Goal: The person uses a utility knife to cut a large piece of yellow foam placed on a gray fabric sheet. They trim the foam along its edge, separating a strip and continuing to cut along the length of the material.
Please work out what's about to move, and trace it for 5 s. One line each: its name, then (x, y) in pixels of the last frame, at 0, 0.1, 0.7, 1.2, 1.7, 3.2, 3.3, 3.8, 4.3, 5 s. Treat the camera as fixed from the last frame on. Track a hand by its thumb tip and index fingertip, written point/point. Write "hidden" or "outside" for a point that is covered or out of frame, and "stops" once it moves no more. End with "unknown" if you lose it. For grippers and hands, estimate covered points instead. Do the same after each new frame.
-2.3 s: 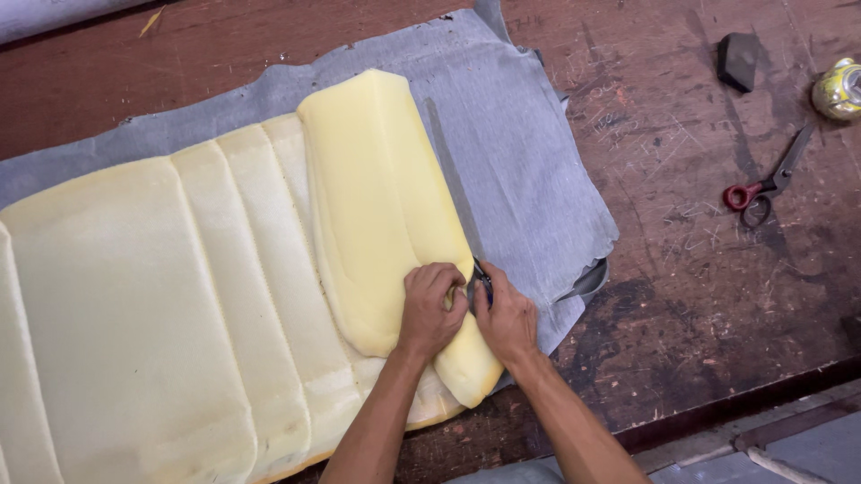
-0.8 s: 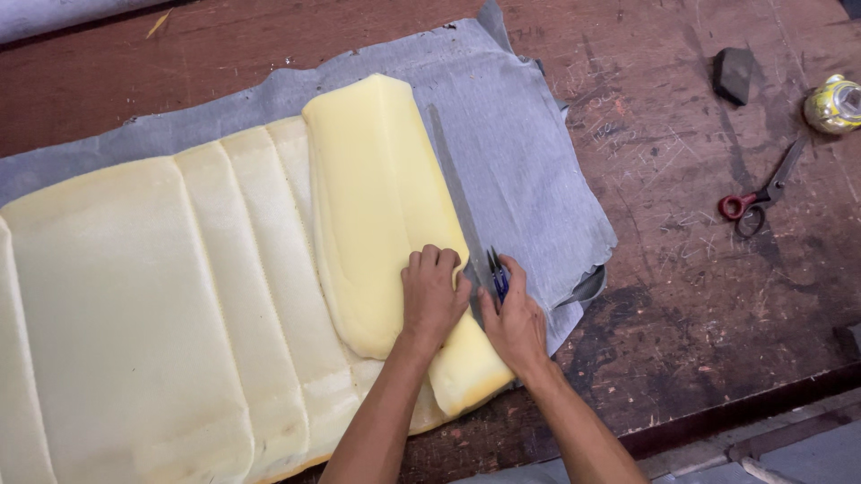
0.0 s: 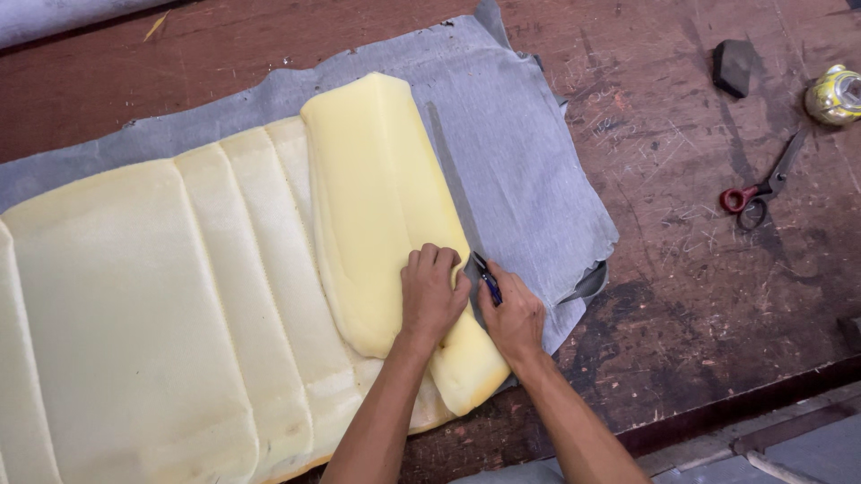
blue thread snips: (488, 278) (490, 278) (486, 278) (484, 275) (483, 275) (485, 267) (482, 264) (477, 259) (479, 252) (482, 250)
left hand: (461, 273)/(456, 262) (461, 273)/(456, 262) (462, 274)/(458, 264) (462, 274)/(457, 265) (457, 275)/(452, 268) (450, 276)/(444, 268) (450, 276)/(446, 268) (449, 277)/(444, 270) (446, 279)/(442, 270) (442, 282)/(437, 273)
right hand: (483, 282)/(491, 261) (485, 284)/(492, 261) (481, 283)/(490, 260) (479, 277)/(488, 257) (479, 276)/(486, 257) (480, 271)/(491, 252) (477, 269)/(489, 250) (472, 262)/(482, 243) (473, 257)/(485, 238) (474, 255)/(488, 235)

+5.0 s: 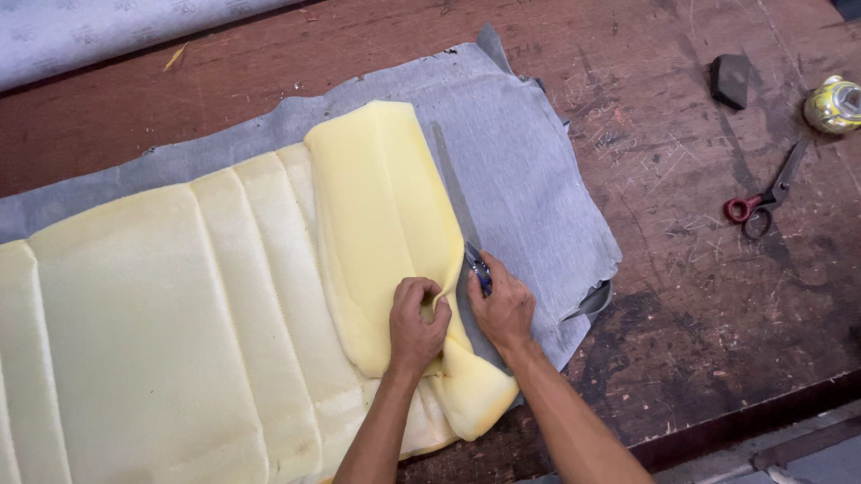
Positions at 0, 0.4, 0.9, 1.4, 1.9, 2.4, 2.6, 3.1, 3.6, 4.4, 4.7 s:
blue thread snips: (479, 268) (481, 270) (472, 257) (475, 257) (475, 254) (503, 256) (497, 256) (472, 251) (466, 244) stops
left hand: (440, 300)/(435, 291) (440, 299)/(435, 292) (439, 300)/(434, 291) (433, 298)/(429, 291) (426, 297)/(424, 291) (465, 282)/(457, 270) (458, 261)/(443, 260) (438, 248)/(424, 262) (438, 249)/(425, 265) stops
right hand: (472, 273)/(484, 253) (474, 275)/(486, 255) (468, 263)/(478, 241) (469, 262)/(482, 240) (473, 257)/(479, 239) (493, 258)/(510, 241) (487, 260)/(503, 240) (467, 259)/(478, 236) (465, 253)/(473, 232) stops

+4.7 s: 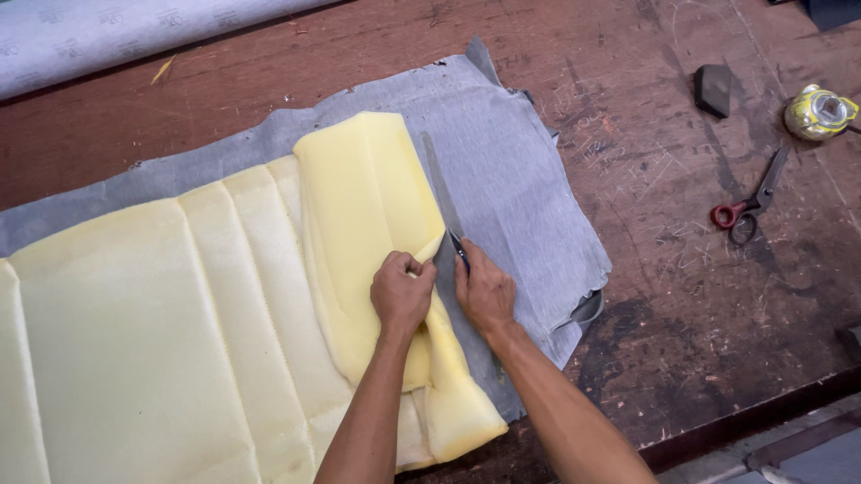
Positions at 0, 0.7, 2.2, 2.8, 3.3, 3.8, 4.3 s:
blue thread snips: (460, 251) (450, 241) (446, 231) (446, 225) (447, 225) (445, 217) (442, 214)
left hand: (429, 262)/(416, 279) (429, 265)/(418, 280) (419, 270)/(409, 285) (416, 272)/(408, 286) stops
right hand: (458, 257)/(464, 239) (448, 250)/(457, 228) (446, 239)/(453, 220) (444, 234)/(453, 212) (444, 233)/(454, 211) (445, 221)/(450, 203) (439, 224)/(448, 200)

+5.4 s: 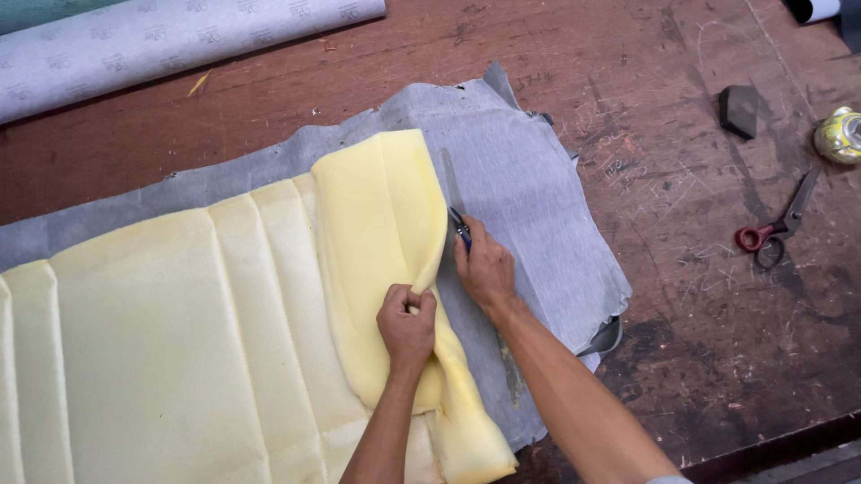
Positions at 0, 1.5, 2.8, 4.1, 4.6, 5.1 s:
blue thread snips: (461, 230) (455, 215) (465, 193) (447, 195) (447, 196) (442, 176)
right hand: (459, 238)/(467, 218) (455, 224)/(460, 206) (463, 201)/(471, 187) (442, 201)/(451, 187) (446, 203)/(451, 190) (436, 181)/(446, 169)

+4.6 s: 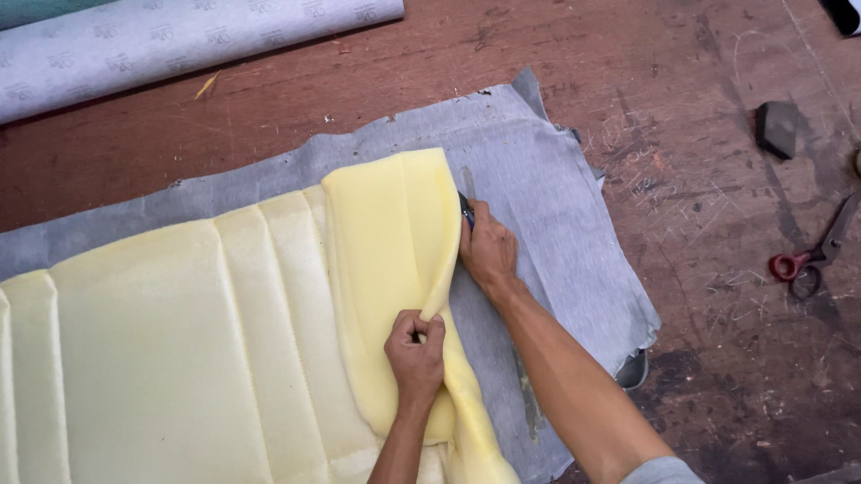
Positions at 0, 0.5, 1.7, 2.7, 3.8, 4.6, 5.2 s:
large yellow foam pad: (350, 321) (350, 318) (346, 321) (357, 332) (385, 355) (385, 331) (400, 323)
blue thread snips: (465, 211) (461, 189) (460, 171) (579, 298) (566, 400) (586, 420) (599, 423)
left hand: (438, 319)/(430, 339) (435, 320)/(428, 341) (423, 334)/(420, 357) (485, 341)/(454, 306) (509, 438)/(492, 390) (515, 473)/(473, 408) (534, 420)/(525, 392)
right hand: (465, 218)/(471, 204) (455, 194)/(465, 181) (458, 179)/(465, 164) (571, 308)/(576, 289) (564, 416)/(562, 390) (573, 426)/(561, 398) (610, 420)/(583, 400)

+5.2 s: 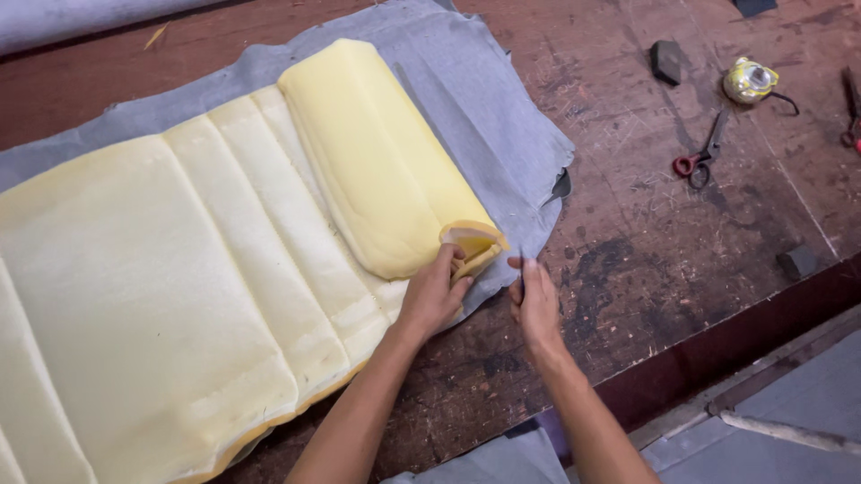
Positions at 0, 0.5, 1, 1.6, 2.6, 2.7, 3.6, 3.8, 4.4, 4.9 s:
large yellow foam pad: (343, 206) (336, 205) (334, 207) (332, 206) (339, 213) (342, 210) (314, 217) stops
blue thread snips: (522, 273) (499, 289) (480, 280) (479, 277) (530, 316) (530, 322) (477, 295) (477, 303) (467, 300) (458, 293)
left hand: (469, 276)/(460, 257) (465, 272)/(474, 265) (462, 272)/(476, 263) (460, 272)/(479, 262) (543, 262)/(537, 241) (539, 277)/(515, 251) (452, 315)/(457, 279) (446, 308)/(447, 285) (431, 298)/(435, 278) (435, 297)/(437, 278)
right hand: (529, 263)/(508, 262) (491, 293)/(501, 279) (476, 284)/(482, 275) (475, 283)/(480, 277) (540, 308)/(521, 305) (542, 315)/(522, 307) (490, 294)/(473, 293) (490, 300)/(483, 289) (465, 313)/(470, 285) (460, 306)/(463, 283)

